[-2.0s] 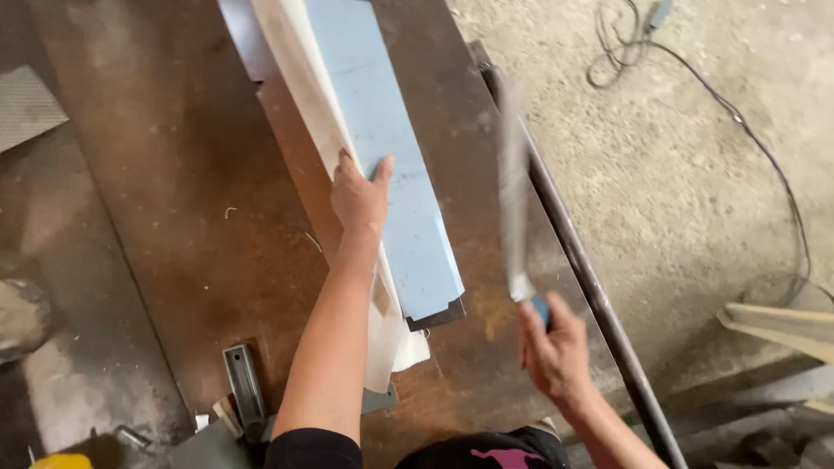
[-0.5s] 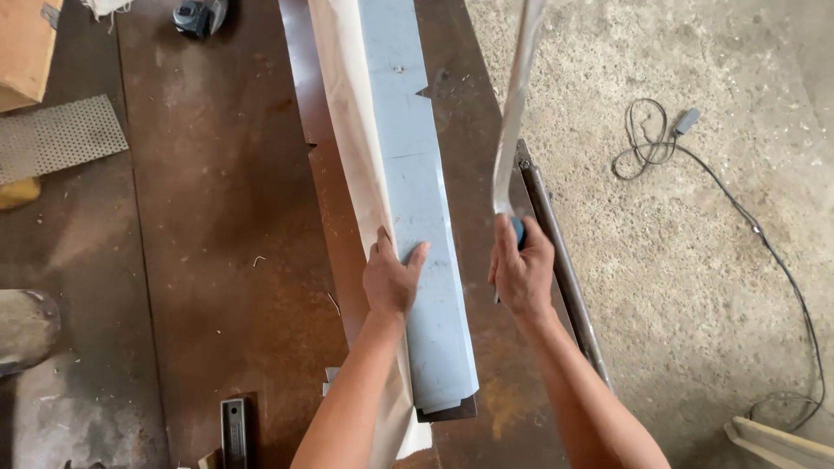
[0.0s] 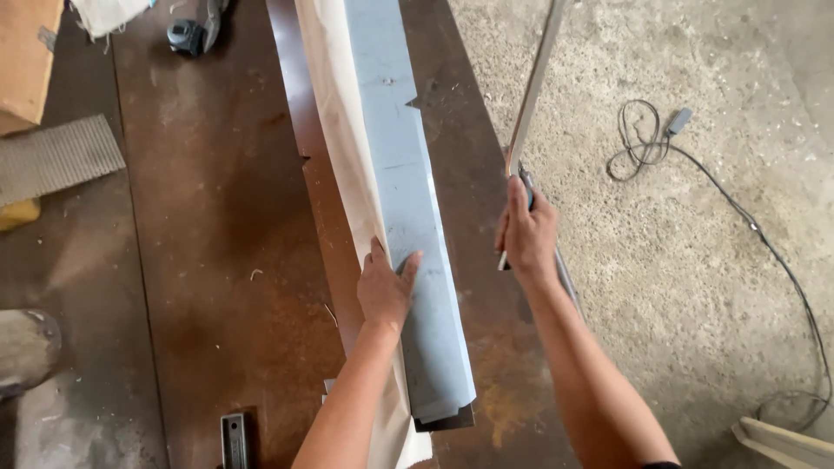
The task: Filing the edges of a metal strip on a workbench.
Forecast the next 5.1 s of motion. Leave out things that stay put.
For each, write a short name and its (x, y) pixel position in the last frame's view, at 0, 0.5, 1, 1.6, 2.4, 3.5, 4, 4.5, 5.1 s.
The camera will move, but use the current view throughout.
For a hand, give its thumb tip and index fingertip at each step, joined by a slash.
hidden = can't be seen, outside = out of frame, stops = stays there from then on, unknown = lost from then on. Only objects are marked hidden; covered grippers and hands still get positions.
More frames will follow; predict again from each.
flat steel file-like tool with blue handle: (524, 124) (479, 193) (462, 291) (523, 316) (481, 422) (508, 284) (462, 228) (466, 156) (501, 270)
long sheet-metal strip with white canvas band: (378, 202) (381, 209) (376, 205) (386, 197) (388, 211) (390, 186) (390, 167) (387, 158) (371, 165)
left hand: (421, 254)/(375, 242) (424, 259)/(377, 244) (410, 242)/(368, 228) (422, 215)/(381, 201) (417, 208)/(377, 196) (426, 204)/(381, 185) (429, 204)/(387, 182) (429, 201)/(385, 180) (378, 200)/(387, 225)
right hand: (515, 178)/(502, 224) (477, 219)/(465, 258) (479, 303)/(487, 340) (518, 348)/(515, 373) (502, 447)/outside (518, 312)/(515, 344) (486, 246)/(488, 282) (472, 150)/(478, 187) (547, 324)/(556, 317)

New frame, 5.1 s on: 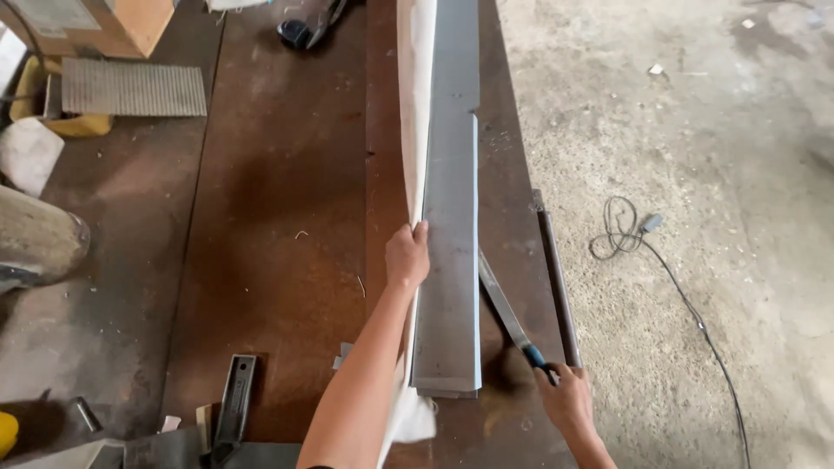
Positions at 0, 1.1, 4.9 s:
flat steel file-like tool with blue handle: (506, 313) (522, 333) (522, 333)
long sheet-metal strip with white canvas band: (424, 195) (354, 257) (404, 108)
left hand: (422, 223)/(421, 247) (337, 345)/(315, 330) (539, 64)/(542, 79)
right hand: (537, 373)/(545, 371) outside outside

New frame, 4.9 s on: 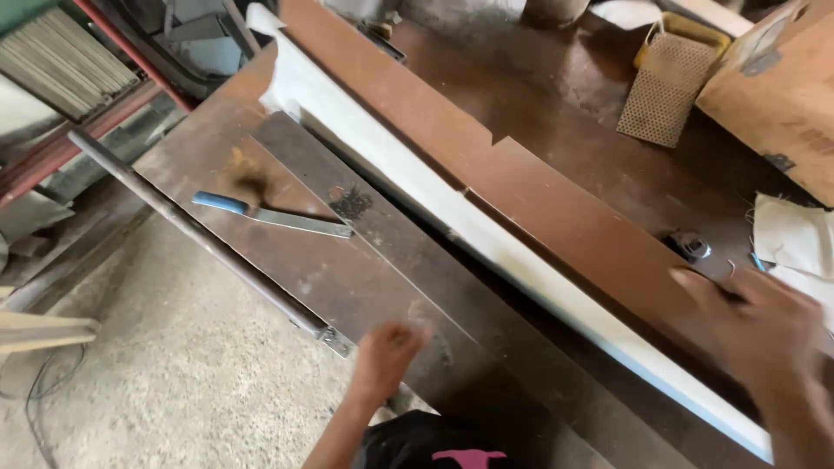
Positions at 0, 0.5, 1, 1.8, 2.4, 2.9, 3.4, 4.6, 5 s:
flat steel file-like tool with blue handle: (274, 216) (274, 216) (274, 216) (274, 216) (142, 204) (113, 261) (536, 277) (540, 312) (535, 254)
long sheet-metal strip with white canvas band: (502, 234) (465, 282) (465, 369) (470, 375) (470, 375) (475, 365) (503, 360) (459, 334) (451, 332)
long dark steel flat bar: (476, 300) (476, 300) (476, 300) (504, 324) (492, 325) (284, 148) stops
left hand: (421, 340)/(414, 346) (407, 244)/(428, 275) (438, 331)/(451, 341) (260, 250)/(252, 233) (74, 222)/(70, 192) (168, 346)/(140, 367) (539, 344)/(532, 351) (425, 258)/(404, 259) (426, 264)/(400, 273)

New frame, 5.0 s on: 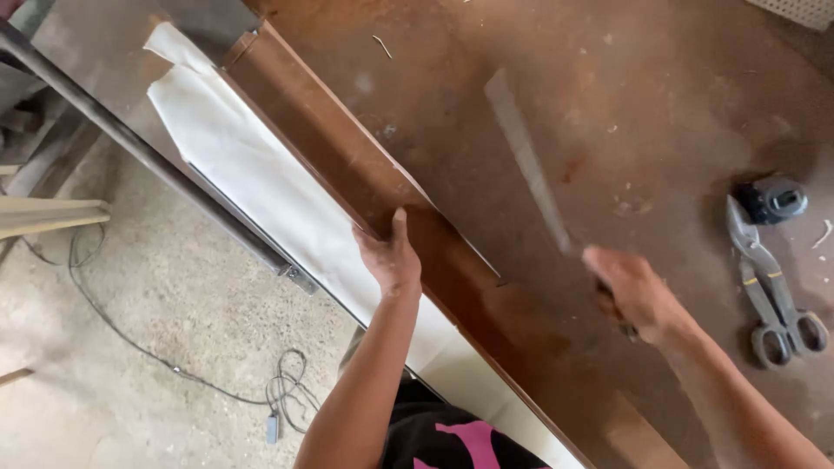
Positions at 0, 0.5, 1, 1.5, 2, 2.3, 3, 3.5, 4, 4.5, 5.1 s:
flat steel file-like tool with blue handle: (550, 215) (497, 181) (488, 82) (385, 144) (354, 129) (344, 71) (389, 146) (586, 218) (538, 269) (465, 245) (460, 135)
long sheet-metal strip with white canvas band: (424, 300) (395, 288) (375, 268) (369, 247) (371, 253) (368, 251) (381, 259) (412, 294) (425, 309) (414, 305) (399, 280)
left hand: (398, 215)/(368, 220) (367, 176)/(326, 178) (354, 163)/(310, 168) (352, 155)/(305, 162) (334, 139)/(288, 144) (335, 141)/(287, 146) (337, 146)/(290, 151) (390, 204)/(341, 198) (391, 198)/(352, 202) (391, 199)/(342, 201) (358, 164)/(314, 164)
right hand: (585, 255)/(589, 290) (538, 215)/(552, 241) (491, 148)/(494, 182) (414, 154)/(435, 181) (390, 123)/(417, 152) (359, 104)/(406, 134) (435, 180)/(455, 210) (608, 272)/(616, 309) (555, 338)/(566, 347) (505, 286)/(529, 301) (480, 201)/(500, 217)

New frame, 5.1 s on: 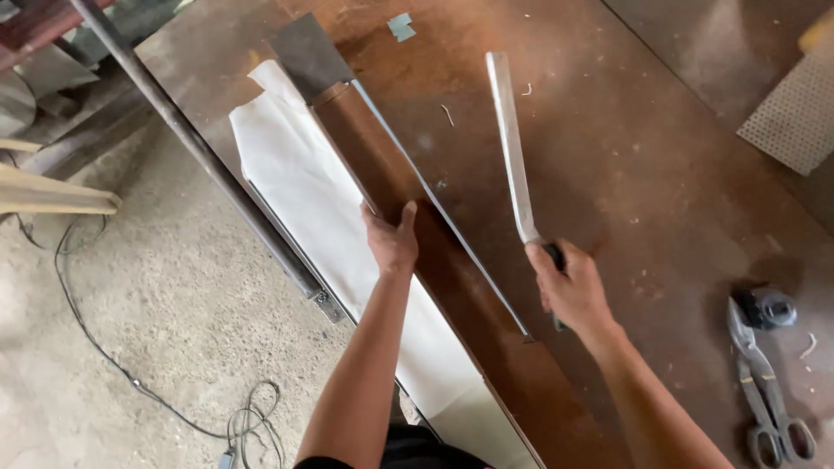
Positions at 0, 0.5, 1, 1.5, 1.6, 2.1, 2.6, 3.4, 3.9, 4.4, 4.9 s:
flat steel file-like tool with blue handle: (519, 195) (452, 219) (436, 152) (418, 164) (418, 144) (410, 112) (425, 148) (518, 268) (554, 350) (547, 299) (520, 301)
long sheet-metal strip with white canvas band: (430, 313) (422, 297) (419, 288) (414, 281) (416, 280) (417, 284) (421, 286) (437, 317) (453, 328) (455, 342) (465, 340)
left hand: (417, 202)/(375, 195) (413, 199)/(369, 194) (411, 200)/(363, 194) (412, 203)/(367, 197) (412, 202)/(367, 196) (411, 201)/(369, 196) (410, 199)/(366, 195) (422, 215)/(378, 206) (452, 257)/(405, 246) (456, 255)/(406, 245) (459, 254)/(408, 243)
right hand: (526, 254)/(538, 271) (465, 236)/(492, 256) (439, 203)/(467, 225) (426, 193)/(458, 208) (424, 181)/(450, 189) (416, 169)/(439, 159) (433, 192)/(451, 187) (529, 311)/(560, 330) (565, 392)/(583, 418) (548, 357)/(573, 386) (533, 351)/(562, 367)

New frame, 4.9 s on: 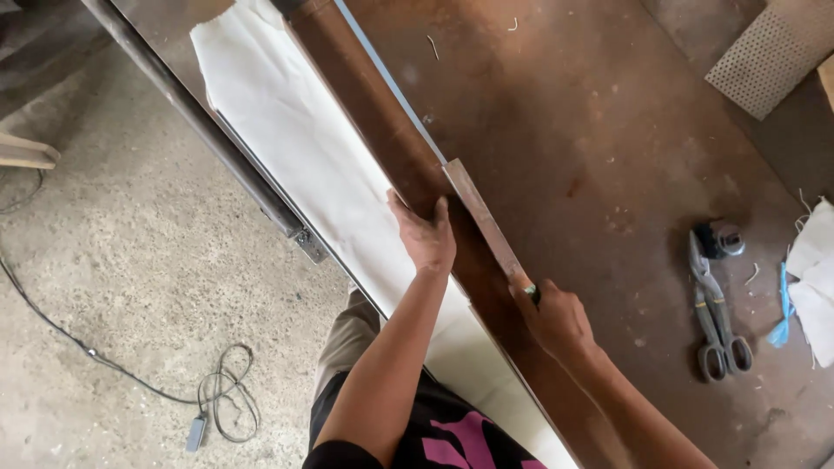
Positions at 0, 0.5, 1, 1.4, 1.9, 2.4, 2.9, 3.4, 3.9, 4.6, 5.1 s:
flat steel file-like tool with blue handle: (502, 248) (494, 186) (473, 198) (444, 126) (435, 112) (498, 174) (498, 174) (498, 174) hidden hidden hidden
long sheet-metal strip with white canvas band: (450, 287) (440, 275) (423, 252) (415, 234) (407, 234) (414, 275) (440, 298) (429, 302) (453, 240) (491, 203) (486, 228)
left hand: (446, 198)/(393, 188) (449, 201)/(394, 190) (415, 167)/(370, 108) (419, 174)/(381, 111) (424, 181)/(383, 115) (403, 173)/(365, 129) (345, 242)/(337, 245) (336, 250)/(332, 255) (321, 222)/(376, 230) (375, 192)/(388, 212) (370, 185)/(379, 217)
right hand: (516, 292)/(542, 307) (500, 236)/(526, 255) (485, 233)/(507, 249) (445, 171)/(474, 192) (453, 142)/(468, 155) (448, 303)/(479, 283) (458, 317)/(466, 313) (463, 350)/(477, 346) (541, 420)/(564, 418) (624, 289)/(649, 281) (620, 286)/(646, 283)

